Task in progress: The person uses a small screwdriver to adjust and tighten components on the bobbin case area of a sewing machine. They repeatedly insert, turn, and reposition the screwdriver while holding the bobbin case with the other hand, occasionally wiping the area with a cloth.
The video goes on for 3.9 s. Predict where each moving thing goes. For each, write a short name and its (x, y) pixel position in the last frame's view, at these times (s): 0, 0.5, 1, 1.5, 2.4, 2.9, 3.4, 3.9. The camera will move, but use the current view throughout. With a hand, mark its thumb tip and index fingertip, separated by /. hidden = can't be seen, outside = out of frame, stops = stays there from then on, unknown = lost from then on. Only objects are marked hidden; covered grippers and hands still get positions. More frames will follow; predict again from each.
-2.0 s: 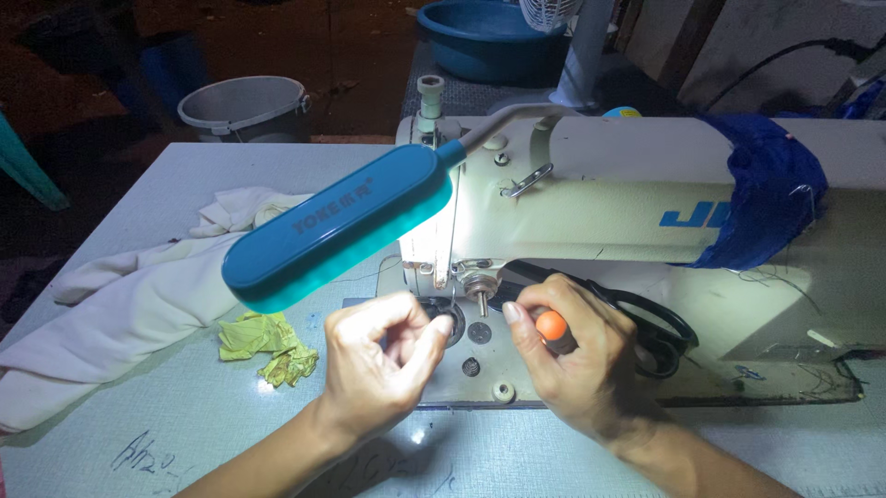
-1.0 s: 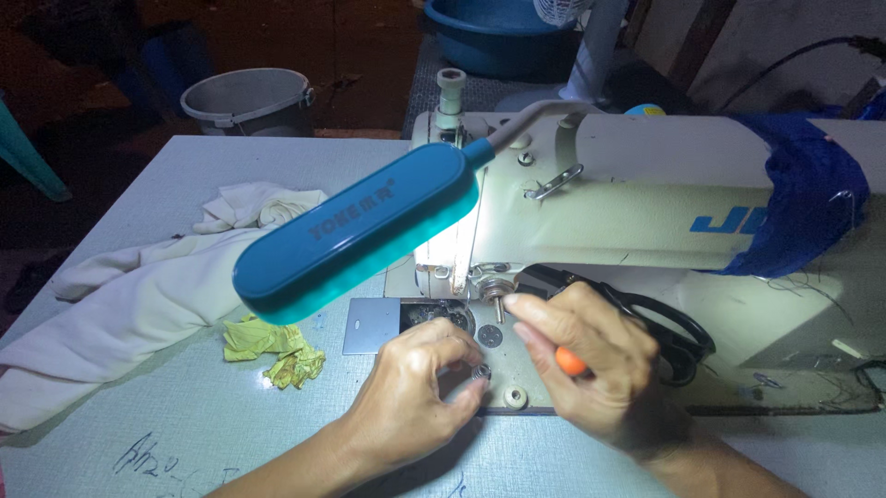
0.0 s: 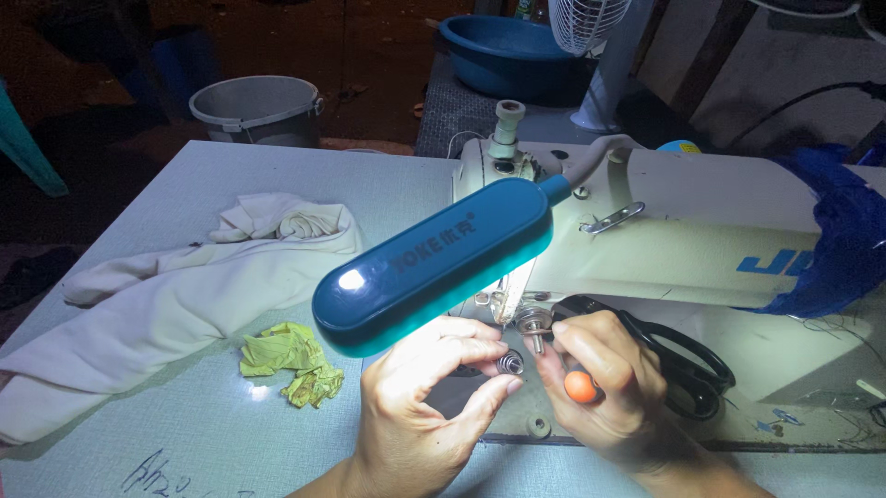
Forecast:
orange-handled screwdriver: (580, 387) (578, 382) (577, 381) (592, 432) (589, 407) (588, 405) (585, 397) (583, 389)
conical metal tension spring: (509, 364) (507, 365) (511, 360) (511, 364) (539, 338) stops
left hand: (511, 380)/(497, 352) (512, 381)/(498, 354) (511, 373)/(500, 343) (506, 374)/(499, 345) (513, 384)/(520, 343) (516, 391)/(522, 345) (517, 400)/(528, 340) (517, 398)/(528, 338)
right hand: (536, 350)/(563, 327) (540, 340)/(549, 318) (539, 344)/(549, 316) (539, 376)/(565, 352) (544, 354)/(562, 335) (542, 358)/(559, 337) (535, 356)/(558, 337) (537, 346)/(560, 334)

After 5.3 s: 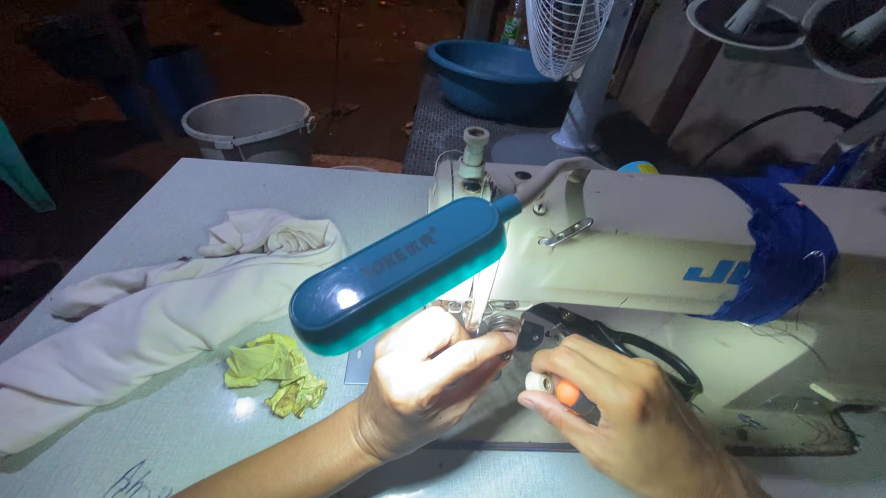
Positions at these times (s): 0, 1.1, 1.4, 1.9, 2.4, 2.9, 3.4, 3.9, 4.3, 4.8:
orange-handled screwdriver: (566, 394) (559, 391) (561, 387) (552, 402) (554, 386) (587, 381) (577, 384) (567, 383) (571, 385) (572, 396)
conical metal tension spring: (500, 328) (516, 327) (515, 324) (513, 326) (518, 332) stops
white tension knob: (539, 383) (520, 356) (519, 355) (519, 353) (524, 351) (519, 347) (521, 354) (530, 358) stops
left hand: (504, 356)/(509, 336) (497, 358)/(509, 328) (501, 357)/(504, 330) (498, 357)/(505, 335) (506, 344)/(537, 391) (516, 347)/(517, 375) (533, 355)/(504, 395) (549, 365)/(502, 383) (549, 367)/(505, 375) (512, 333)/(529, 379)
right hand: (532, 404)/(539, 372) (502, 363)/(533, 347) (503, 367)/(532, 351) (505, 357)/(529, 346) (512, 366)/(537, 353) (517, 423)/(568, 357) (526, 406)/(559, 357) (550, 386)/(554, 354) (549, 376)/(556, 353) (535, 382)/(536, 322)

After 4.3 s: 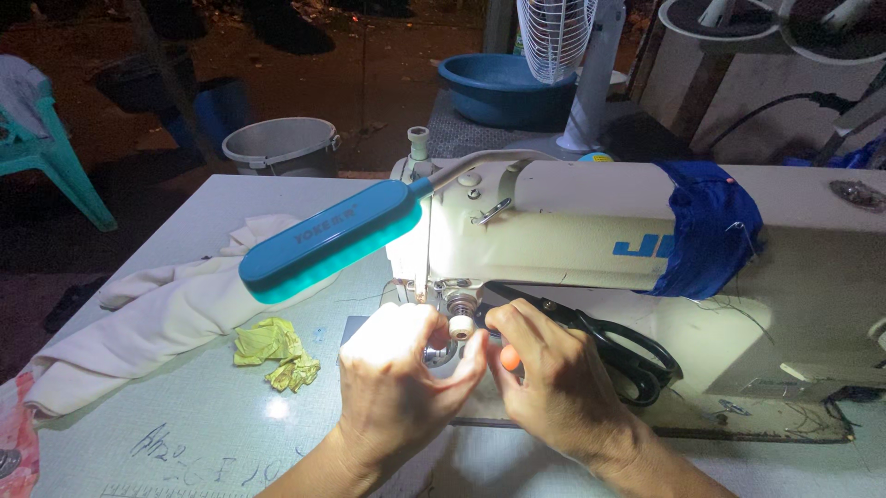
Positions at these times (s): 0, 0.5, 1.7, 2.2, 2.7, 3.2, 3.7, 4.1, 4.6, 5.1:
orange-handled screwdriver: (509, 358) (504, 365) (518, 360) (518, 360) (516, 360) (506, 356) (512, 355) (510, 355) (511, 372) (513, 380)
conical metal tension spring: (461, 308) (461, 308) (461, 308) (461, 308) (461, 308) (458, 317) (459, 315) (460, 317) (462, 324) (459, 337)
white tension knob: (461, 328) (465, 327) (458, 328) (463, 333) (433, 377) hidden hidden hidden hidden hidden
left hand: (481, 338)/(441, 344) (455, 311)/(473, 353) (429, 312)/(483, 339) (442, 319)/(478, 348) (417, 358)/(454, 375) (453, 339)/(448, 331) (452, 336)/(443, 316) (453, 340)/(441, 305) (458, 345)/(447, 323) (463, 356)/(451, 326)
right hand: (494, 352)/(493, 328) (478, 356)/(468, 298) (494, 339)/(492, 305) (494, 340)/(492, 306) (486, 333)/(486, 307) (473, 331)/(475, 302) (478, 329)/(475, 306) (476, 326)/(479, 304) (476, 343)/(475, 319) (477, 349)/(476, 321)

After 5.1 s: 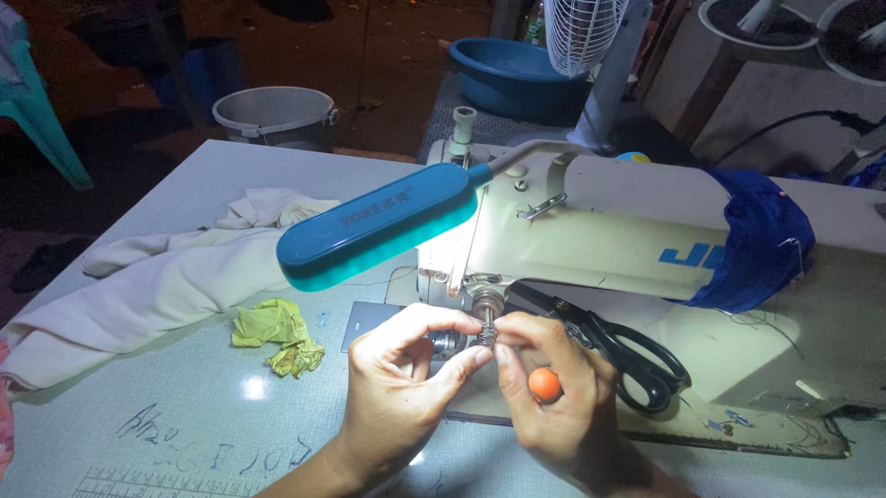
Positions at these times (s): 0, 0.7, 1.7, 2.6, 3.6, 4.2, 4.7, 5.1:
orange-handled screwdriver: (544, 385) (545, 344) (562, 366) stops
conical metal tension spring: (486, 335) (480, 335) (479, 328) (495, 311) stops
thin metal tension disc: (487, 306) (491, 309) (502, 350) (507, 335) (508, 333) (508, 333) (508, 333) (500, 331)
left hand: (487, 355)/(478, 323) (472, 358)/(469, 328) (473, 348)/(468, 320) (488, 337)/(481, 304) (488, 329)/(484, 307) (487, 328)/(482, 308) (489, 328)/(486, 304) (486, 323)/(484, 299)
right hand: (504, 348)/(508, 320) (504, 321)/(510, 307) (521, 359)/(525, 354) (520, 348)/(529, 340) (522, 343)/(530, 335) (526, 345)/(532, 337) (524, 345)/(532, 337) (517, 342)/(522, 338)

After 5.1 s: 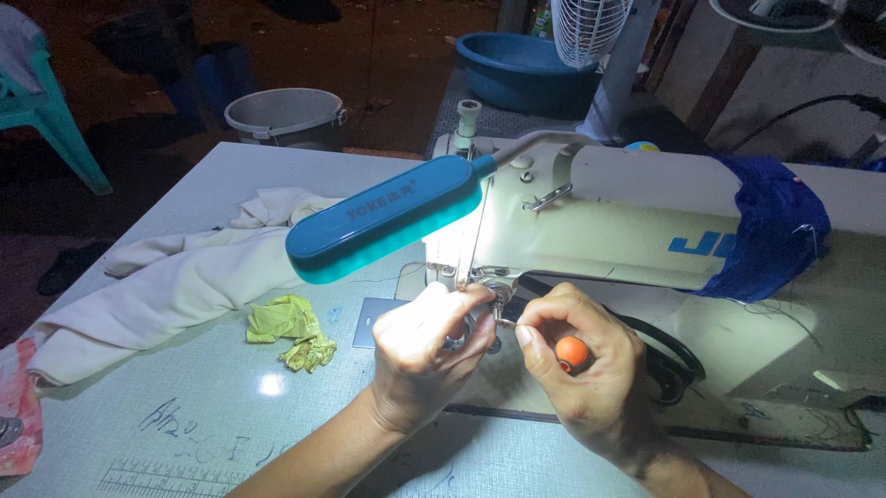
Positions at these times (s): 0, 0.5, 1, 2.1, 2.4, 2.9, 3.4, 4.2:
orange-handled screwdriver: (570, 353) (558, 346) (549, 340) (553, 347) (546, 364) (549, 354) (553, 351) (556, 360)
white tension knob: hidden hidden hidden hidden hidden (443, 358) (476, 363) (496, 329)
thin metal tension disc: (507, 322) (496, 318) (493, 313) (496, 309) (494, 309) (496, 312) (499, 314) hidden
left hand: (493, 314)/(490, 290) (489, 319)/(484, 294) (483, 321)/(476, 306) (480, 310)/(454, 317) (479, 314)/(456, 318) (449, 352)/(457, 322) (485, 383)/(484, 349) (502, 342)/(493, 312)
right hand: (524, 333)/(528, 329) (512, 327)/(517, 322) (508, 318)/(517, 312) (510, 317)/(522, 306) (508, 338)/(486, 310) (503, 332)/(490, 306) (508, 332)/(499, 296) (512, 337)/(509, 296)

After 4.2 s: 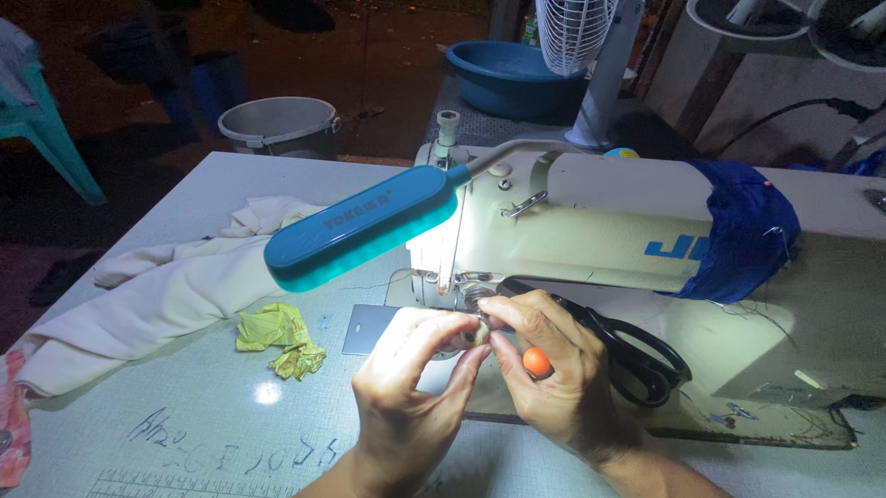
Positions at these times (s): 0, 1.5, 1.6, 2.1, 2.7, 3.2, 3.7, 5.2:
orange-handled screwdriver: (536, 362) (513, 382) (511, 379) (520, 371) (529, 422) (543, 366) (511, 371) (526, 395)
conical metal tension spring: (478, 300) (478, 300) (478, 300) (478, 300) (478, 300) (478, 300) (474, 307) (494, 343)
white tension knob: (476, 333) (472, 320) (472, 322) (485, 326) (503, 373) (504, 320) (483, 334) hidden
thin metal tension disc: hidden hidden hidden hidden (488, 327) (479, 328) (457, 333) (458, 327)
left hand: (482, 346)/(472, 317) (456, 321)/(489, 334) (461, 317)/(494, 340) (456, 317)/(487, 345) (465, 319)/(500, 332) (470, 345)/(467, 333) (443, 332)/(446, 327) (445, 331)/(448, 324)
right hand: (494, 341)/(489, 300) (472, 341)/(480, 309) (471, 335)/(479, 309) (476, 331)/(499, 325) (496, 380)/(511, 356) (503, 335)/(501, 300) (480, 338)/(475, 299) (493, 351)/(504, 334)

